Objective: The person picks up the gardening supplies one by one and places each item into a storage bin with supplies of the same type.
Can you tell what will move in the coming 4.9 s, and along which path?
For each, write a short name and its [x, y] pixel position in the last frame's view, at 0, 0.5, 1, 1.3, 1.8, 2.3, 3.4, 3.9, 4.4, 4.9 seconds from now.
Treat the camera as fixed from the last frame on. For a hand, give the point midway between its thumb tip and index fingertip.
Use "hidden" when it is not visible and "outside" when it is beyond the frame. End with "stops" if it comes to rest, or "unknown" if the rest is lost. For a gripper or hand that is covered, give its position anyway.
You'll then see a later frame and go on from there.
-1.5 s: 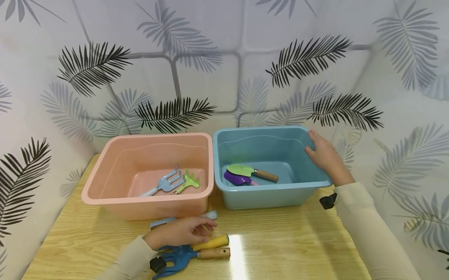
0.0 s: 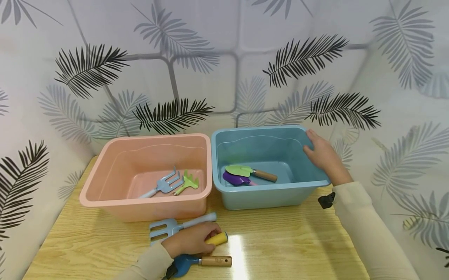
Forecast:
blue hand rake with yellow handle: [199, 246] [199, 241] [198, 232] [203, 229] [206, 222] [189, 196] [163, 154] [161, 154] [165, 164] [169, 171]
blue hand rake with wooden handle: [196, 261] [196, 261] [199, 278] outside stops
left hand: [220, 233] [219, 227] [221, 213] [222, 210] [214, 198] [191, 170] [157, 125] [158, 129] [165, 139] [171, 148]

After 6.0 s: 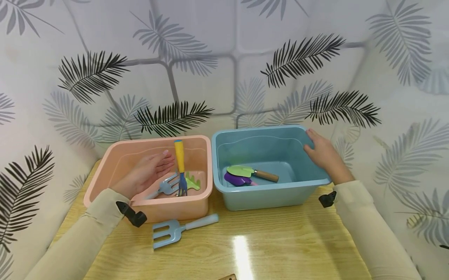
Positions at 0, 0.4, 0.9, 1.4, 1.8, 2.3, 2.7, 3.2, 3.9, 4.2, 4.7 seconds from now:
blue hand rake with yellow handle: [182, 170] [191, 176] stops
blue hand rake with wooden handle: [225, 278] [225, 278] [225, 278] [225, 278] [225, 278] [225, 278] [225, 278] [198, 276] [192, 260] [193, 261] [192, 253]
left hand: [175, 152] [177, 152] [188, 161] [211, 198] [221, 230] [224, 259] [226, 270] [226, 268] [208, 251] [207, 251] [209, 243]

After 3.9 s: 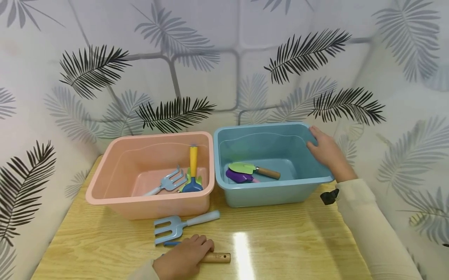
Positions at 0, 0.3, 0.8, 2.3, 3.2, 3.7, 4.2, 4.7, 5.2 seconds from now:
blue hand rake with wooden handle: [196, 257] [196, 257] [197, 250] [173, 196] [136, 131] [145, 126] [153, 141] [163, 146] [166, 161]
left hand: [209, 247] [208, 247] [211, 240] [175, 180] [140, 123] [150, 118] [160, 131] [171, 136] [175, 147]

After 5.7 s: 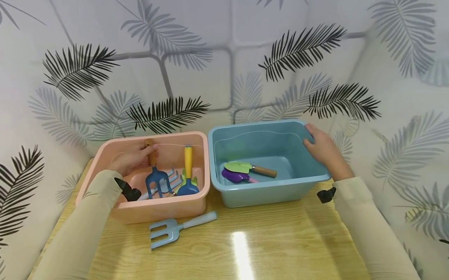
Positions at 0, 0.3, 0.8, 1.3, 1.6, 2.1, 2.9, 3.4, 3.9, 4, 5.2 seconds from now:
blue hand rake with wooden handle: [154, 166] [156, 166] [172, 171] stops
left hand: [164, 146] [166, 145] [170, 140] [163, 134] [164, 139] [177, 166] [200, 227] [198, 223] [197, 220] [198, 220] [200, 223]

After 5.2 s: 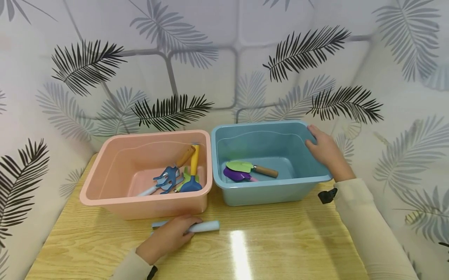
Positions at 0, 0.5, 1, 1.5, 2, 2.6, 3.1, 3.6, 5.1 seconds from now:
light blue hand rake with pale handle: [184, 229] [179, 228] [184, 227] [185, 222] [169, 202] [150, 178] [143, 160] [150, 170] [148, 176]
left hand: [202, 221] [199, 217] [194, 215] [191, 207] [171, 184] [153, 151] [151, 140] [159, 147] [151, 147]

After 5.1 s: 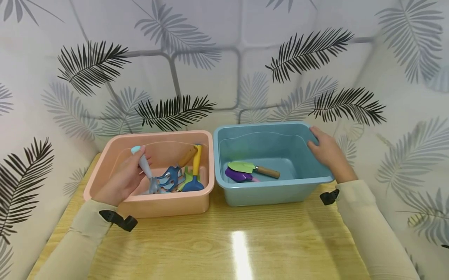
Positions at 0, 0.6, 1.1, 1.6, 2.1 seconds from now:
left hand: [154, 147] [151, 148] [148, 145] [114, 143] unknown
right hand: [305, 134] [305, 134] [305, 132] [331, 131] unknown

